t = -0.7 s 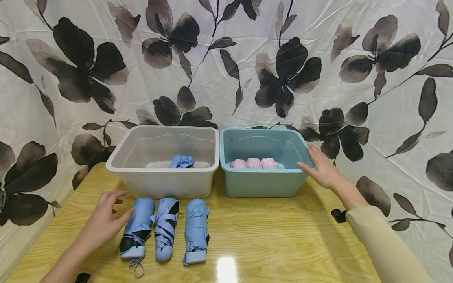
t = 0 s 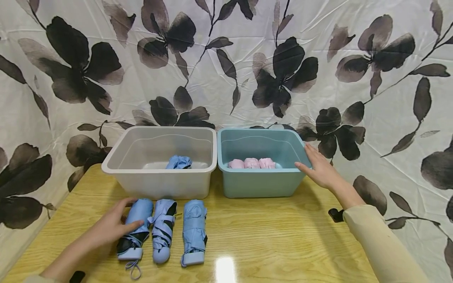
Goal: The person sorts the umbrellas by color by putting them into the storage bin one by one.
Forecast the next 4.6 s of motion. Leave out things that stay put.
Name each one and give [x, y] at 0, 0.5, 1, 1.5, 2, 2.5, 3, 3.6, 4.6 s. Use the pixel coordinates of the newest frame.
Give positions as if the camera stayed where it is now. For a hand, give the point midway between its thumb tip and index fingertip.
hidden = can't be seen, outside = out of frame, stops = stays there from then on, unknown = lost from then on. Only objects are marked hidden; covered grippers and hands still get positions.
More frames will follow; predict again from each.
light blue folded umbrella with wrist loop: [136, 230] [134, 231] [132, 232] [130, 226] [133, 197] [139, 144] [156, 130] [163, 146] [164, 158]
left hand: [136, 209] [134, 209] [131, 210] [126, 205] [123, 178] [126, 128] [147, 115] [157, 135] [159, 155]

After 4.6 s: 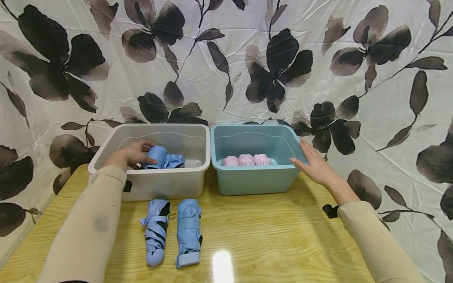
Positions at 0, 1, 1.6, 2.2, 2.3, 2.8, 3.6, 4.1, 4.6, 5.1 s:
periwinkle and black folded umbrella: [157, 232] [157, 232] [157, 232] [157, 232] [157, 232] [157, 232] [158, 232] [157, 233] [153, 234] [154, 220]
left hand: [150, 154] [150, 150] [152, 134] [152, 162] [152, 170] [152, 202] [159, 207] [159, 209] [153, 208] [150, 193]

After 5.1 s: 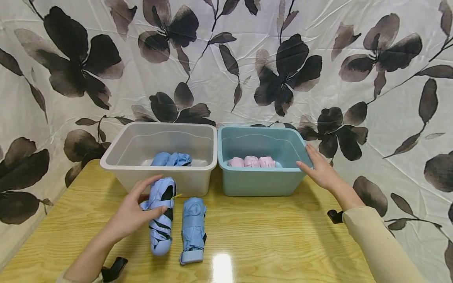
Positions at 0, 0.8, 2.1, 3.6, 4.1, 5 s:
periwinkle and black folded umbrella: [162, 215] [178, 148] [198, 150] [202, 161] stops
left hand: [159, 190] [170, 129] [197, 142] [205, 154] [206, 150] [185, 192]

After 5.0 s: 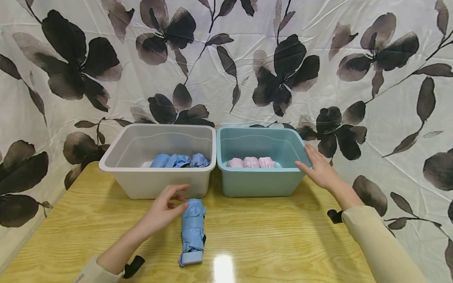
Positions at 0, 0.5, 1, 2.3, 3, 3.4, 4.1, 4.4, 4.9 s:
light blue folded umbrella with square handle: [193, 231] [193, 232] [194, 232] [193, 216] [174, 165] [152, 131] [148, 142] [147, 147] [148, 155]
left hand: [183, 194] [189, 207] [193, 208] [189, 193] [160, 145] [137, 113] [143, 125] [145, 136] [145, 149]

